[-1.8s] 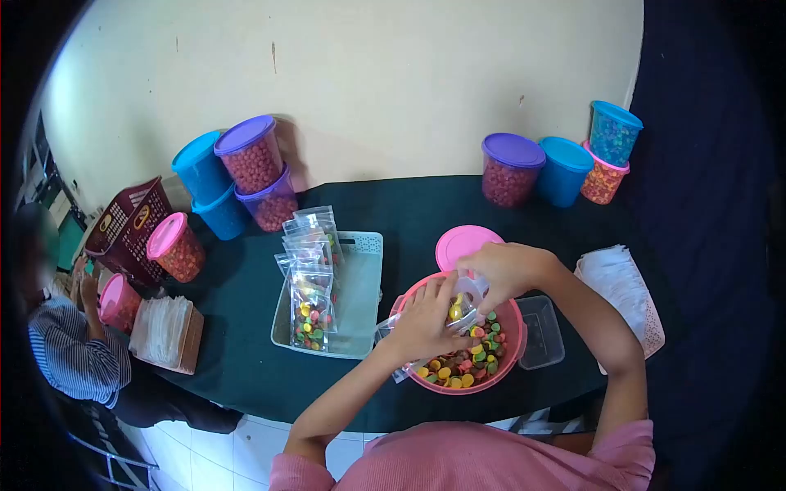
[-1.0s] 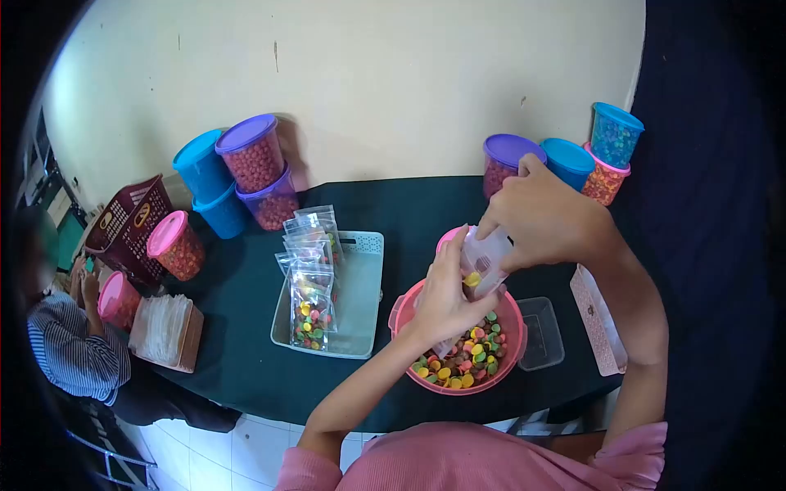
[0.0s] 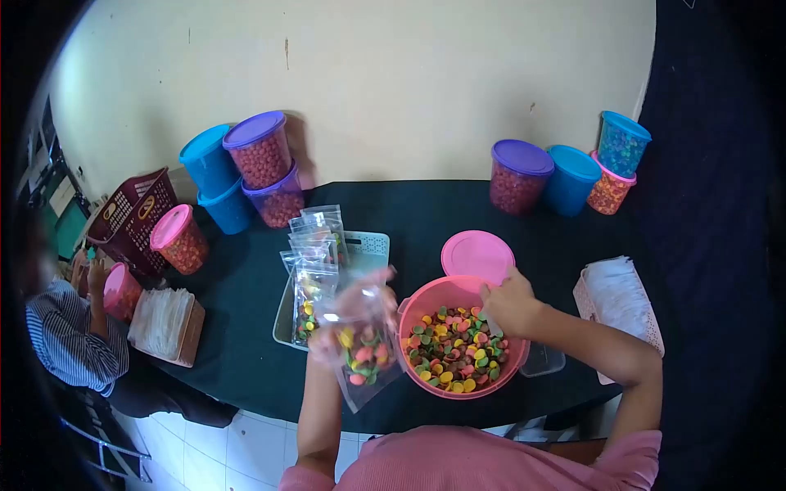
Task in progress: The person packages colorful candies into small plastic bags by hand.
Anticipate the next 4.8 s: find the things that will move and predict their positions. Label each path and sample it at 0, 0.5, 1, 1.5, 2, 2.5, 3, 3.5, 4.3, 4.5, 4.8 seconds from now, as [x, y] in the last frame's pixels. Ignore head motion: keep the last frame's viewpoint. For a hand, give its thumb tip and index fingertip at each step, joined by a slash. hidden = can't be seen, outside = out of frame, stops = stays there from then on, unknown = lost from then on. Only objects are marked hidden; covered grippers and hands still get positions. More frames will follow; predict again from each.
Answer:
translucent plastic scoop: [494, 322] [492, 326] [490, 330] [488, 334] [469, 342] [483, 312] [490, 308] [488, 285] [463, 332] hidden hidden
clear zip bag of candies: [361, 346] [390, 367] [391, 371] [392, 371] [390, 361] [396, 371] [404, 352] [451, 327] [418, 333] [420, 319] [469, 341]
left hand: [323, 343]/[390, 275] [368, 335]/[404, 324] [365, 336]/[399, 333] [369, 339]/[401, 332] [381, 341]/[395, 300] [428, 385]/[419, 326] [463, 360]/[462, 308] [481, 336]/[473, 279] [454, 365]/[391, 289] [463, 341]/[374, 280] [466, 380]/[394, 284]
right hand: [496, 319]/[497, 312] [492, 315]/[492, 309] [496, 329]/[496, 316] [505, 342]/[487, 318] [479, 362]/[462, 332] [501, 334]/[486, 300] [508, 334]/[486, 297] [518, 303]/[503, 262] [460, 357]/[465, 318] [453, 373]/[454, 309] [463, 365]/[473, 317]

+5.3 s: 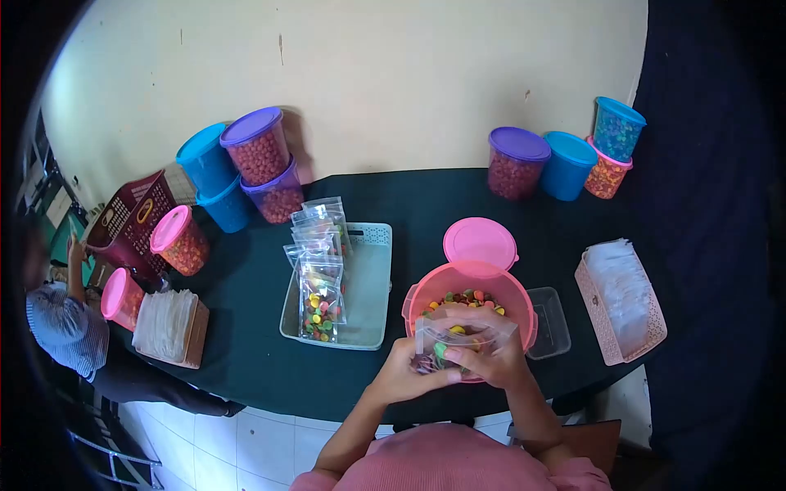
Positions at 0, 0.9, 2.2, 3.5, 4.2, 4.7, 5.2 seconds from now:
clear zip bag of candies: [457, 342] [527, 333] [548, 304] [544, 280] [484, 328] [493, 363] [520, 394]
left hand: [458, 371]/[457, 342] [461, 339]/[446, 310] [472, 323]/[458, 312] [469, 324]/[458, 314] [490, 343]/[474, 305] [491, 355]/[489, 347] [500, 383]/[504, 373]
right hand: [446, 356]/[447, 316] [526, 335]/[525, 309] [550, 324]/[545, 294] [551, 303]/[548, 277] [486, 353]/[487, 299] [521, 344]/[514, 325] [545, 365]/[532, 358]

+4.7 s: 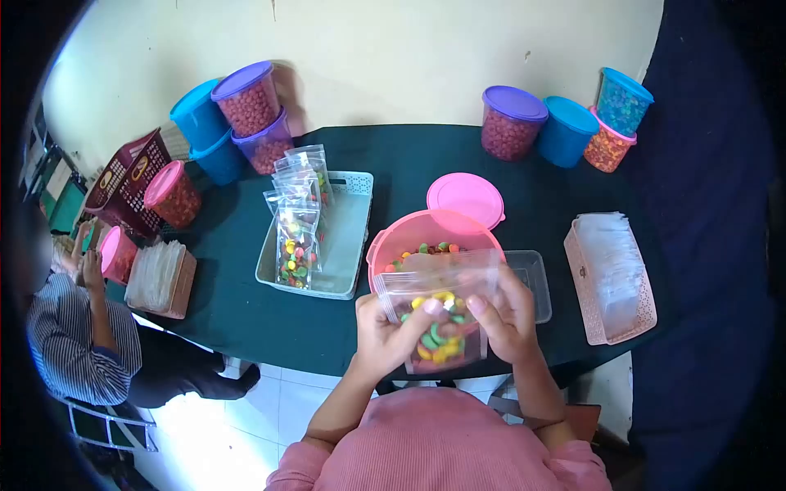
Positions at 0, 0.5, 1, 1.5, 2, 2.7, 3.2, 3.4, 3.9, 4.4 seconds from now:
clear zip bag of candies: [438, 314] [471, 356] [435, 397] [322, 454] [265, 472] [221, 390] [216, 336] [222, 323] [230, 303] [242, 277]
left hand: [436, 305]/[437, 296] [446, 339]/[454, 329] [406, 384]/[413, 379] [297, 436]/[307, 435] [254, 455]/[260, 453] [210, 380]/[219, 378] [219, 340]/[217, 327] [218, 313]/[221, 308] [225, 287]/[227, 285] [227, 267]/[231, 255]
right hand: [471, 296]/[465, 274] [503, 327]/[490, 317] [457, 354]/[450, 364] [324, 426]/[327, 427] [259, 457]/[264, 454] [220, 380]/[223, 374] [216, 329]/[219, 321] [221, 308]/[222, 305] [247, 289]/[249, 290] [248, 291]/[252, 274]

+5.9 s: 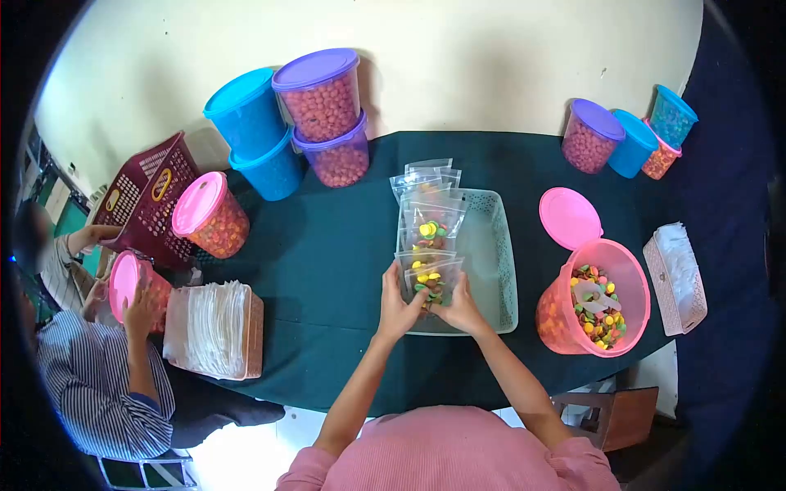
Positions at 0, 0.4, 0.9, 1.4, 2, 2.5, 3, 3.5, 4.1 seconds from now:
clear zip bag of candies: [431, 284] [431, 289] [432, 287] [434, 284] [434, 302] [440, 301] [437, 302] [431, 309] [438, 304]
clear zip bag of candies: [429, 250] [429, 250] [451, 245] [464, 241] [426, 267] [430, 271] [425, 279] hidden hidden
left hand: [425, 290]/[399, 262] [400, 227]/[404, 219] [507, 248]/[515, 236] [456, 221]/[455, 215] [395, 261]/[393, 261] [399, 244]/[404, 242] [434, 265]/[411, 220] [424, 301]/[425, 255] [426, 302]/[434, 261]
right hand: [425, 306]/[454, 267] [429, 306]/[455, 271] [427, 306]/[452, 270] [430, 309]/[450, 279] [431, 317]/[444, 287] [441, 313]/[457, 275] [435, 315]/[443, 286] [433, 324]/[447, 291] [461, 267]/[469, 253]

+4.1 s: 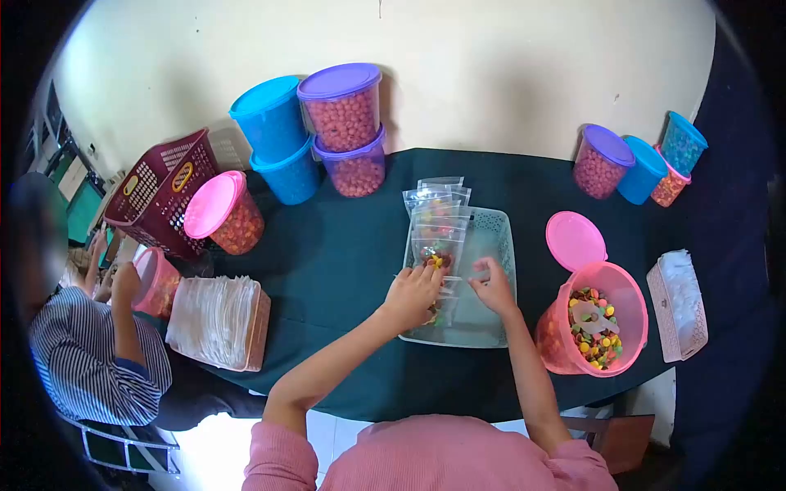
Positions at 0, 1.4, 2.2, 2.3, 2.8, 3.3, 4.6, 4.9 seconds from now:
clear zip bag of candies: [436, 254] [443, 230] [437, 224] [438, 223] [437, 221] [444, 225] stops
left hand: [428, 311]/[438, 272] [435, 305]/[442, 257] [436, 307]/[447, 241] [433, 308]/[446, 239] [435, 309]/[449, 247] stops
right hand: [465, 281]/[473, 268] [456, 266]/[452, 258] [455, 261]/[452, 257] [458, 260]/[455, 256] [447, 234]/[452, 220] [454, 236]/[456, 230] [473, 215]/[450, 213] [471, 187]/[469, 182]

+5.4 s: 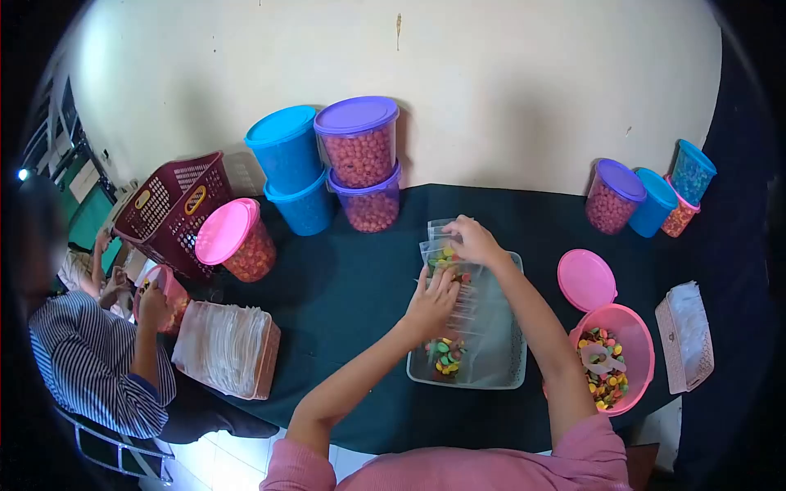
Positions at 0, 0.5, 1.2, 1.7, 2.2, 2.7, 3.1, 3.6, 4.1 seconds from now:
left hand: [455, 336]/[454, 282] [457, 330]/[449, 279] [464, 323]/[448, 275] [441, 273]/[446, 265] [430, 265]/[427, 243] [431, 266]/[419, 244] [430, 271]/[423, 253] [427, 280]/[428, 273] [431, 283]/[426, 272]
right hand: [452, 244]/[446, 235] [467, 236]/[466, 234] [452, 242]/[452, 239] [483, 235]/[486, 226] [472, 291]/[472, 282] [464, 290]/[461, 284] [468, 290]/[474, 274] [475, 283]/[478, 269] [479, 252]/[477, 247]

